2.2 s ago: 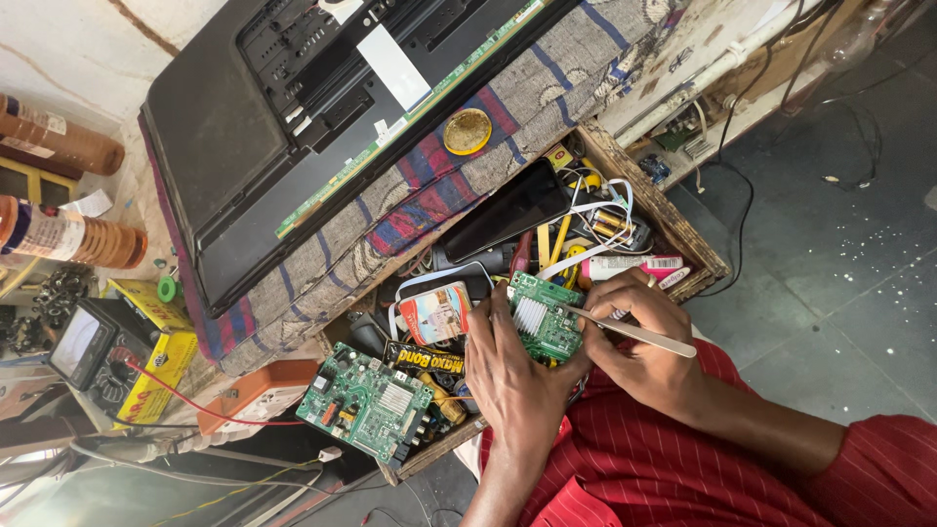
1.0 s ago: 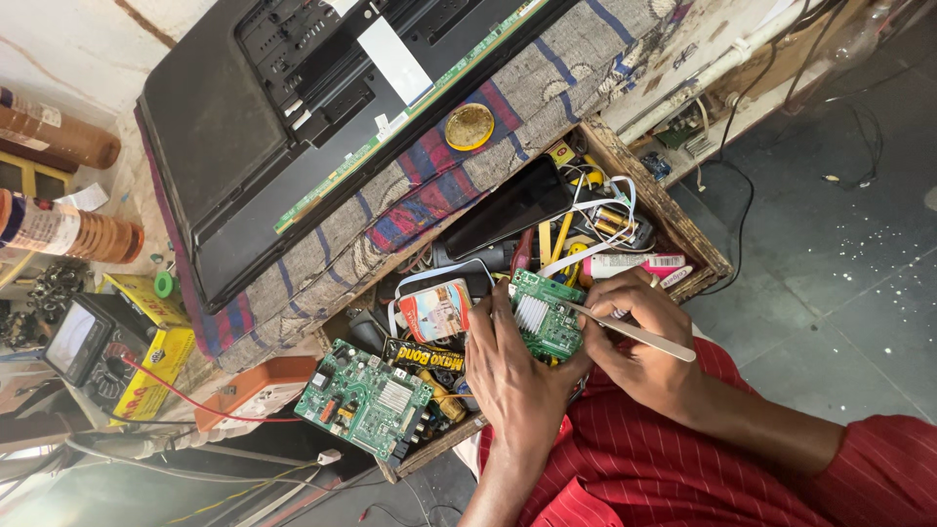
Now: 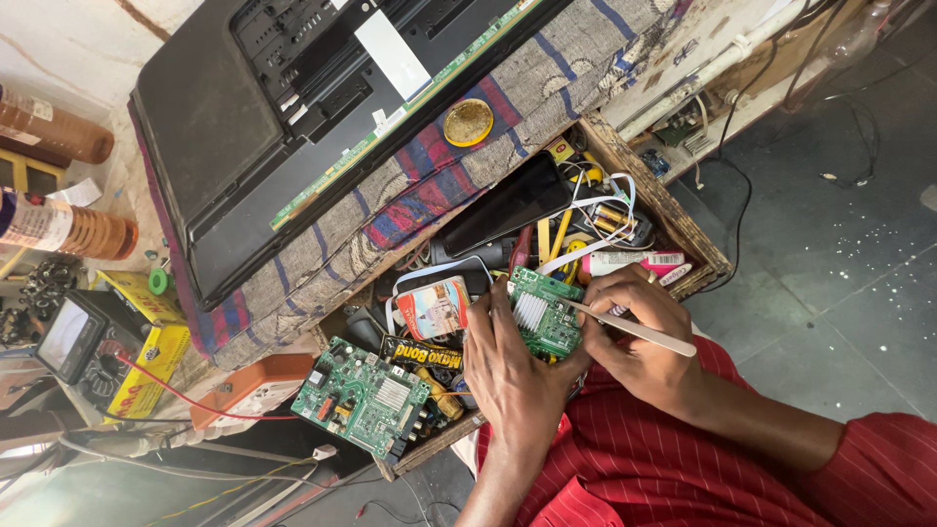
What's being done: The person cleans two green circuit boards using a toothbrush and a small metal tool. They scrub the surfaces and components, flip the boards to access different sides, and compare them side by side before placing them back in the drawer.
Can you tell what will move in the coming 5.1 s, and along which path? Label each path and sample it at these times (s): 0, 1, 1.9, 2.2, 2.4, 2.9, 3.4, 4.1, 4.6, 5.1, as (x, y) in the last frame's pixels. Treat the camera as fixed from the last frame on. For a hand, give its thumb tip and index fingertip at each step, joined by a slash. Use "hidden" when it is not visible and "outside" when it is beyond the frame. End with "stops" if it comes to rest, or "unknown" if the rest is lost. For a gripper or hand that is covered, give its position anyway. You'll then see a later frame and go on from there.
green circuit board with black cable: (539, 318) (540, 317) (538, 316) (538, 316) (539, 316) (539, 316) (540, 316) (540, 316) (539, 315) (517, 323)
metal tweezers: (631, 328) (632, 322) (629, 317) (630, 317) (629, 315) (627, 316) (629, 316) (637, 320) (635, 321) (685, 252)
left hand: (585, 337)/(498, 279) (585, 336)/(499, 280) (580, 337)/(494, 279) (581, 337)/(497, 278) (580, 337)/(498, 278) (582, 337)/(495, 277) (579, 342)/(493, 279) (585, 340)/(495, 278) (588, 333)/(499, 277) (565, 344)/(469, 283)
right hand: (583, 320)/(597, 308) (585, 319)/(596, 308) (583, 316)/(594, 303) (583, 315)/(594, 302) (580, 313)/(591, 304) (580, 312)/(591, 301) (581, 313)/(592, 304) (586, 318)/(597, 302) (581, 317)/(595, 302) (636, 262)/(644, 251)

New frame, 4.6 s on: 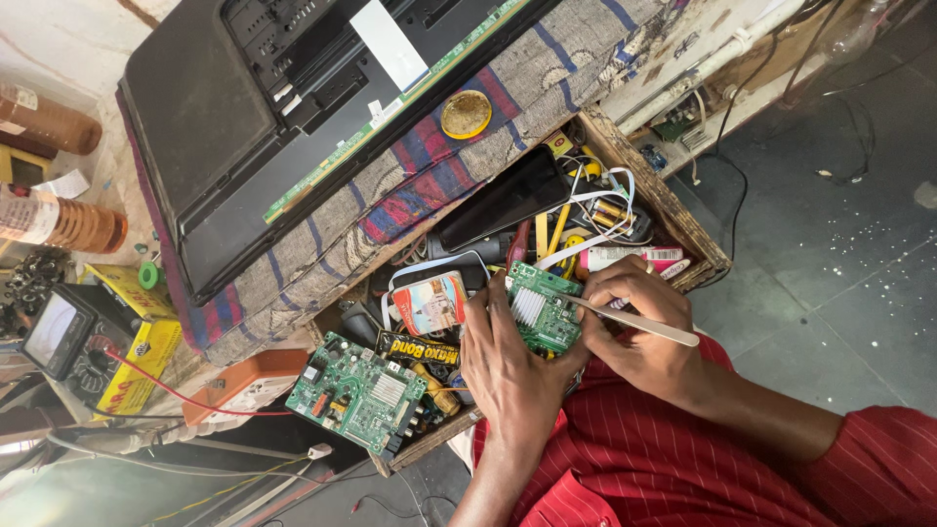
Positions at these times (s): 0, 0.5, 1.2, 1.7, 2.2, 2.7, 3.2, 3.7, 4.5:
green circuit board with black cable: (537, 313) (515, 321) (509, 350) (525, 354) (526, 350) (534, 337) stops
metal tweezers: (634, 319) (684, 249) (584, 287) hidden hidden hidden hidden hidden hidden
purple and white toothbrush: hidden (601, 309) (601, 309) (662, 270) (739, 264) (729, 266) (653, 361) (614, 363) (610, 360)
left hand: (587, 331)/(497, 274) (563, 342)/(466, 281) (549, 385)/(466, 304) (564, 387)/(481, 306) (565, 380)/(486, 299) (571, 372)/(488, 291) (575, 366)/(491, 289) (573, 367)/(489, 292) (570, 370)/(485, 295)
right hand: (580, 315)/(594, 300) (635, 259)/(644, 249) (603, 300)/(596, 279) (693, 277)/(681, 263) (773, 262)/(758, 239) (762, 279)/(736, 271) (690, 387)/(669, 357) (654, 401)/(628, 363) (661, 405)/(619, 353)

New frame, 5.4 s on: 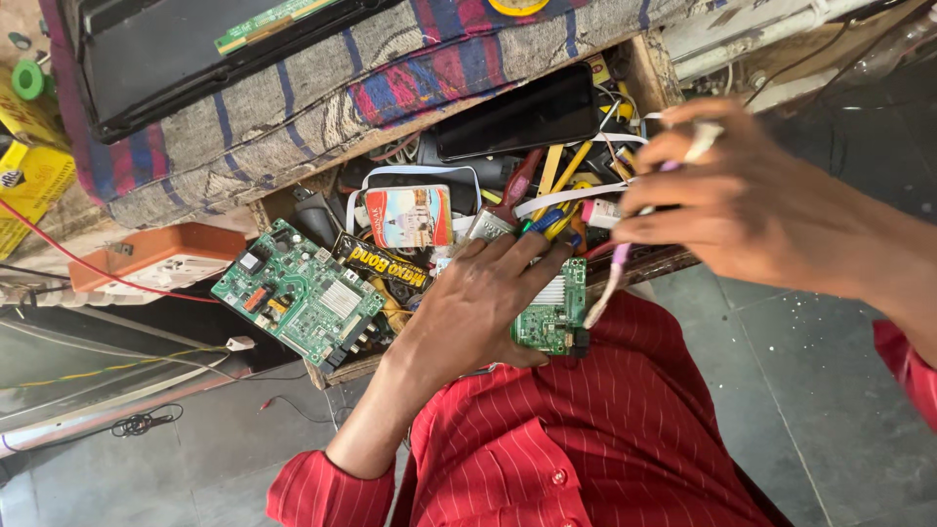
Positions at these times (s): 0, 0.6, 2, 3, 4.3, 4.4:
green circuit board with black cable: (539, 309) (538, 311) (539, 312) (543, 314) (589, 268) (594, 254)
purple and white toothbrush: (625, 246) (591, 221) (589, 236) (700, 153) hidden hidden
left hand: (535, 363)/(561, 245) (536, 365)/(563, 245) (539, 365)/(564, 244) (557, 385)/(578, 238) (596, 351)/(604, 164) (594, 334)/(610, 160)
right hand: (679, 236)/(629, 247) (611, 222)/(571, 223) (618, 228)/(572, 233) (741, 133)/(713, 126) (666, 246)/(643, 225) (664, 245)/(649, 224)

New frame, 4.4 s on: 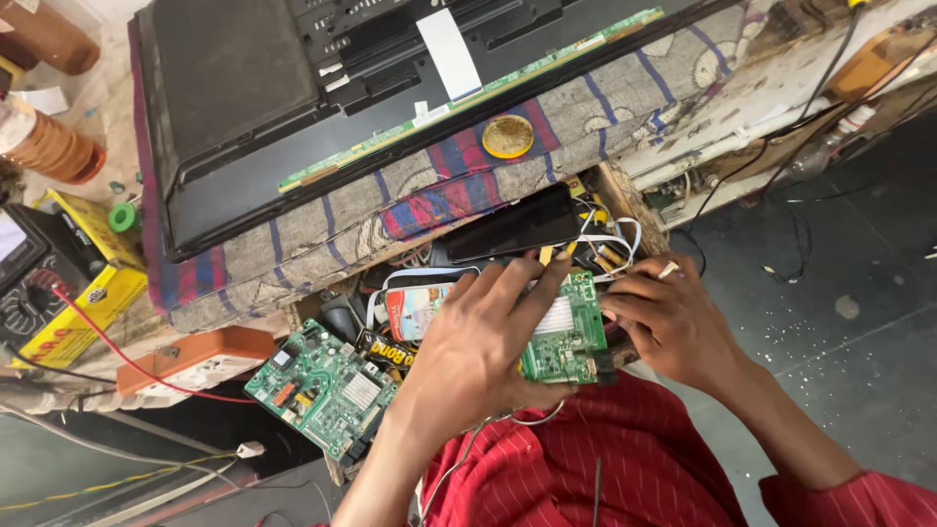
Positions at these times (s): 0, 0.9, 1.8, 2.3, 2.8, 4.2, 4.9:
green circuit board with black cable: (553, 331) (561, 297) (561, 322) (563, 321) (523, 377) (542, 376) (550, 372)
purple and white toothbrush: hidden (668, 311) (715, 289) (704, 280) (674, 344) (625, 340) (691, 354)
left hand: (562, 400)/(556, 260) (607, 334)/(519, 232) (533, 307)/(529, 262) (533, 309)/(527, 266) (554, 364)/(569, 332) (569, 361)/(586, 336) (571, 359)/(585, 335)
right hand: (619, 323)/(603, 306) (622, 309)/(613, 286) (636, 274)/(616, 257) (636, 272)/(619, 255) (691, 357)/(674, 331) (639, 332)/(622, 322) (702, 366)/(699, 348)

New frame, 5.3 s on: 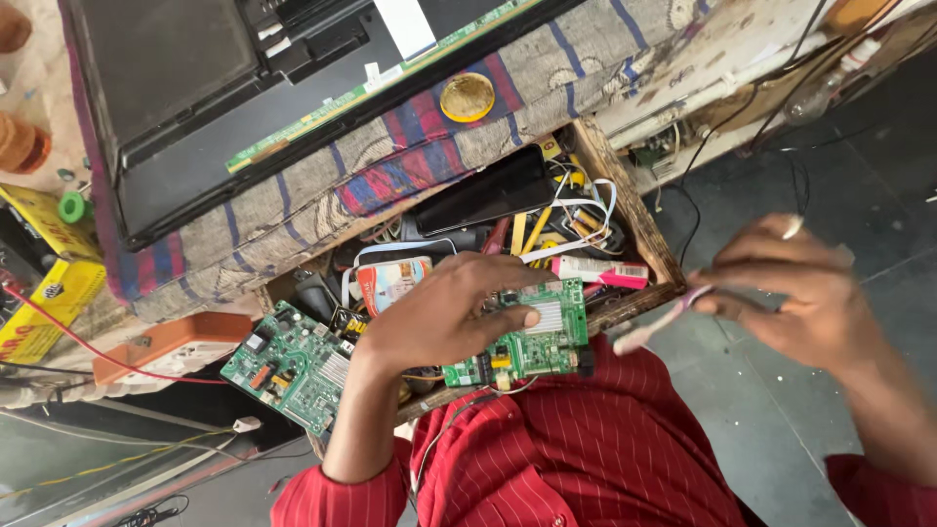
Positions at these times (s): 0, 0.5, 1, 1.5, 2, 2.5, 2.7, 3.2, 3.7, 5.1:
green circuit board with black cable: (520, 335) (512, 311) (454, 284) (384, 251) (528, 273) (530, 277) (532, 277) stops
purple and white toothbrush: (685, 303) (715, 242) (635, 261) (585, 321) stops
left hand: (535, 315)/(550, 277) (522, 286)/(513, 235) outside/(582, 449) (328, 242)/(306, 194) (484, 264)/(473, 228) (486, 264)/(481, 226) (487, 266)/(480, 225) (490, 268)/(483, 227) stops
right hand: (695, 307)/(691, 279) (726, 252)/(734, 213) (667, 275)/(664, 239) (603, 292)/(592, 259) (585, 263)/(587, 203) (582, 265)/(587, 205) (581, 268)/(586, 208) (586, 265)/(591, 208) stops

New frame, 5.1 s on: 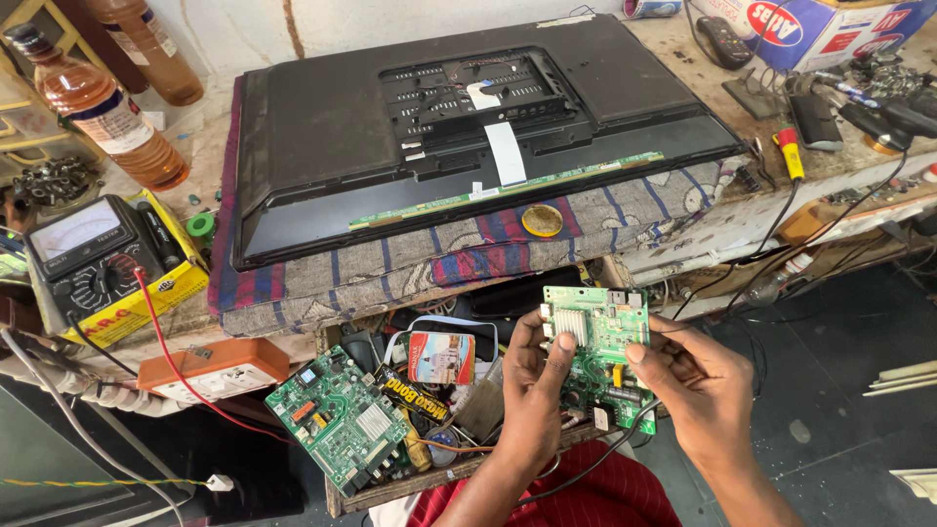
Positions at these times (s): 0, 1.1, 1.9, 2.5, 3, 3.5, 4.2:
green circuit board with black cable: (597, 357) (598, 359) (706, 354) (686, 379) (697, 383) (694, 416) (683, 419)
green circuit board: (337, 419) (337, 419) (337, 419) (459, 414) (573, 365) (576, 355) (575, 357)
left hand: (569, 336)/(565, 313) (568, 337)/(565, 311) (329, 386)/(266, 382) (407, 384)/(422, 372) (518, 330)/(533, 311) (517, 320)/(535, 304) (517, 322)/(540, 305)
right hand: (635, 356)/(639, 317) (634, 358)/(639, 317) (753, 359)/(742, 325) (727, 382)/(734, 353) (730, 397)/(736, 367) (740, 410)/(743, 379) (728, 413)/(727, 379)

